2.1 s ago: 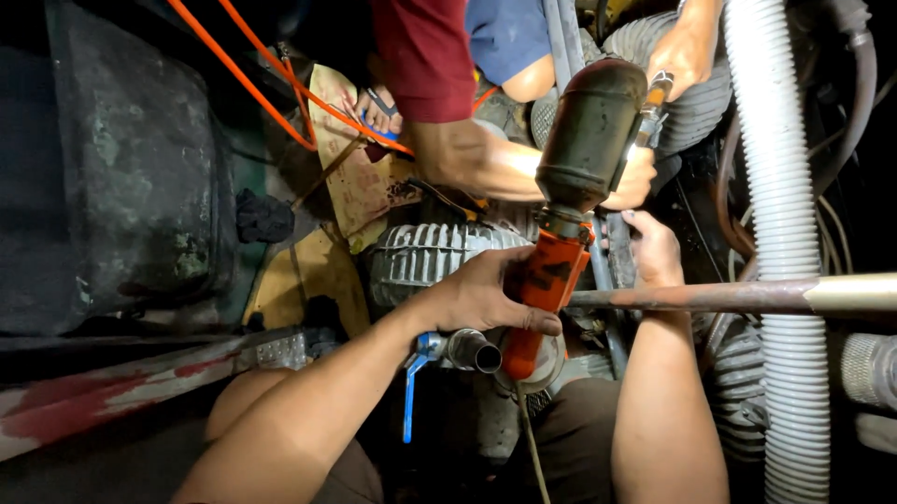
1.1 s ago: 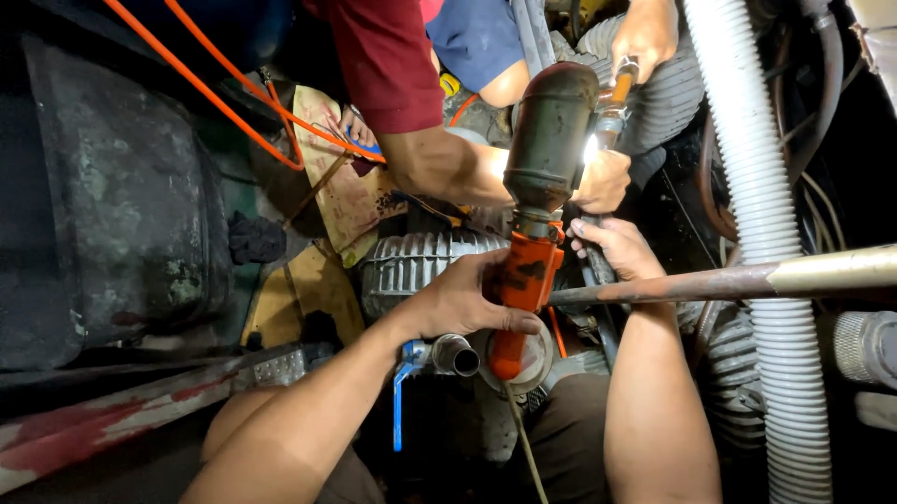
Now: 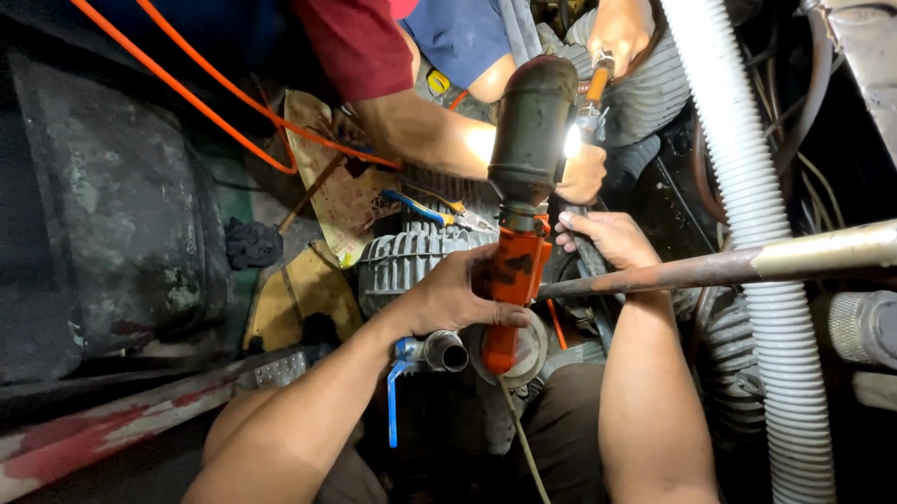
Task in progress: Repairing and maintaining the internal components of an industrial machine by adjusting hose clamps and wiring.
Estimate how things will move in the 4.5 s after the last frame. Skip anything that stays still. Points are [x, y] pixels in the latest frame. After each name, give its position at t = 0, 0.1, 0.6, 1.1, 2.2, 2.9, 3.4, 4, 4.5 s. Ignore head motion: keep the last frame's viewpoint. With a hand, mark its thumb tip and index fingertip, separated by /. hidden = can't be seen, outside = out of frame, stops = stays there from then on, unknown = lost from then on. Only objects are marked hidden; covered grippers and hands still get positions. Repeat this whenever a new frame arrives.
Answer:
right hand: [564, 218]/[562, 229] [565, 217]/[563, 226] [562, 223]/[564, 233] [562, 213]/[567, 232] [568, 224]/[579, 240] [562, 228]/[569, 241] [560, 235]/[564, 249] [576, 264]/[584, 247] [568, 246]/[577, 239]

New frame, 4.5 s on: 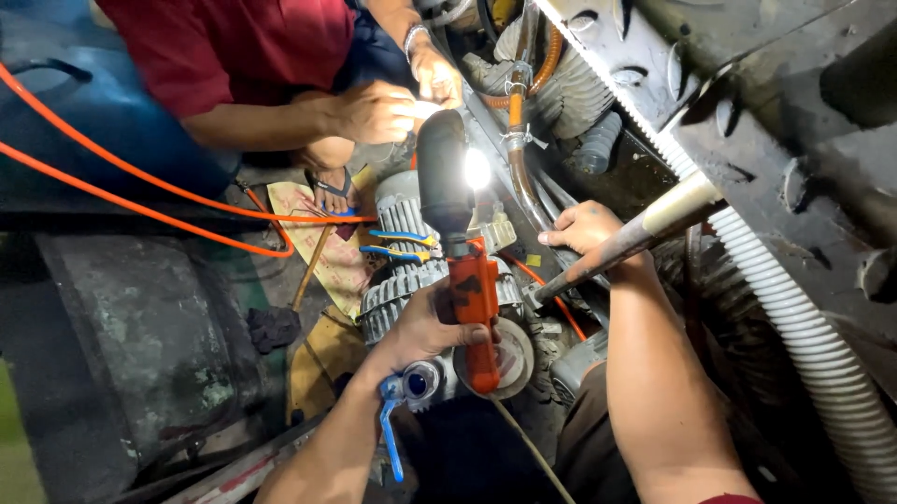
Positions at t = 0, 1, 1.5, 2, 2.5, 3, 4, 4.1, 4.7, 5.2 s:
work lamp with orange handle: [461, 248] [454, 244] [453, 244] [454, 243] [455, 244] [457, 245] [456, 244] [456, 244] [468, 226] [468, 265]
left hand: [488, 342]/[483, 295] [489, 338]/[480, 291] [492, 337]/[480, 292] [491, 337]/[481, 294] [488, 337]/[481, 294] [490, 340]/[484, 296] [485, 342]/[481, 294] [485, 344]/[482, 296] [495, 325]/[494, 270] [487, 351]/[492, 302]
right hand: [541, 243]/[552, 232] [542, 244]/[553, 236] [542, 243]/[553, 235] [542, 245]/[554, 234] [541, 242]/[552, 235] [541, 242]/[552, 234] [542, 241]/[556, 232] [545, 241]/[559, 234] [644, 154]/[629, 182] [568, 285]/[546, 296]

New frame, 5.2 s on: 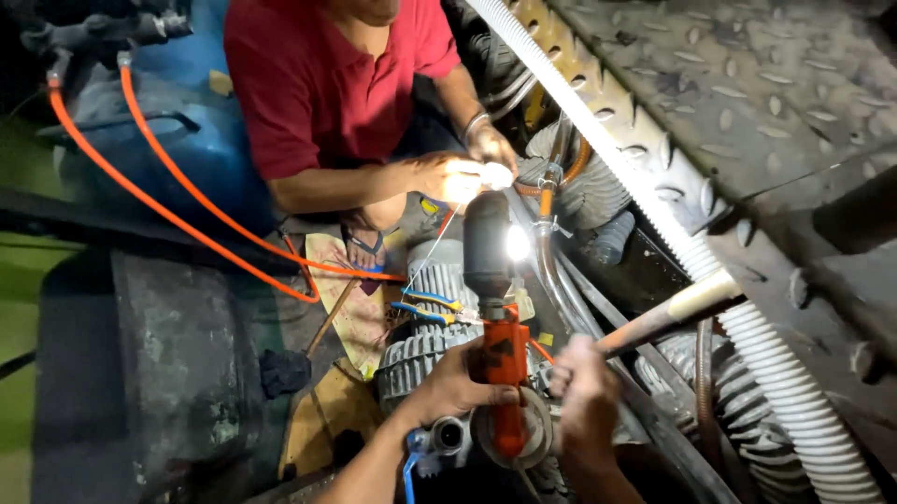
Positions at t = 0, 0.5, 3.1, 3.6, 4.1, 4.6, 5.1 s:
work lamp with orange handle: [498, 316] [485, 315] [504, 287] [507, 296] [499, 302] [498, 302] [490, 308]
left hand: [510, 399]/[516, 354] [504, 391]/[505, 339] [269, 472]/[209, 363] [386, 330]/[382, 304] [477, 348]/[476, 338] [481, 348]/[481, 335] [477, 355]/[476, 342]
right hand: [587, 346]/[567, 353] [508, 354]/[485, 342] [482, 337]/[503, 332] [534, 306]/[510, 319] [519, 308]/[505, 313] [518, 312]/[507, 314] [507, 319]/[497, 323]

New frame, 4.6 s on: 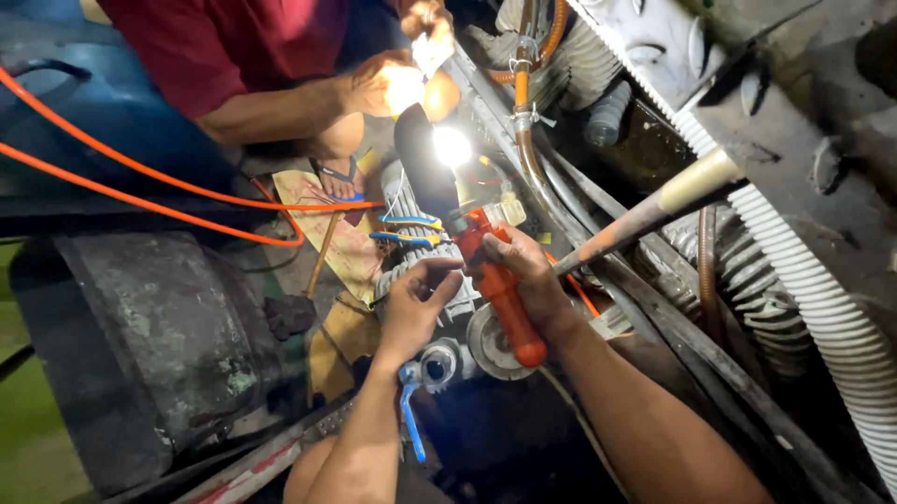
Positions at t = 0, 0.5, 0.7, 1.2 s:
right hand: [489, 235]/[479, 238] [476, 245]/[469, 250] stops

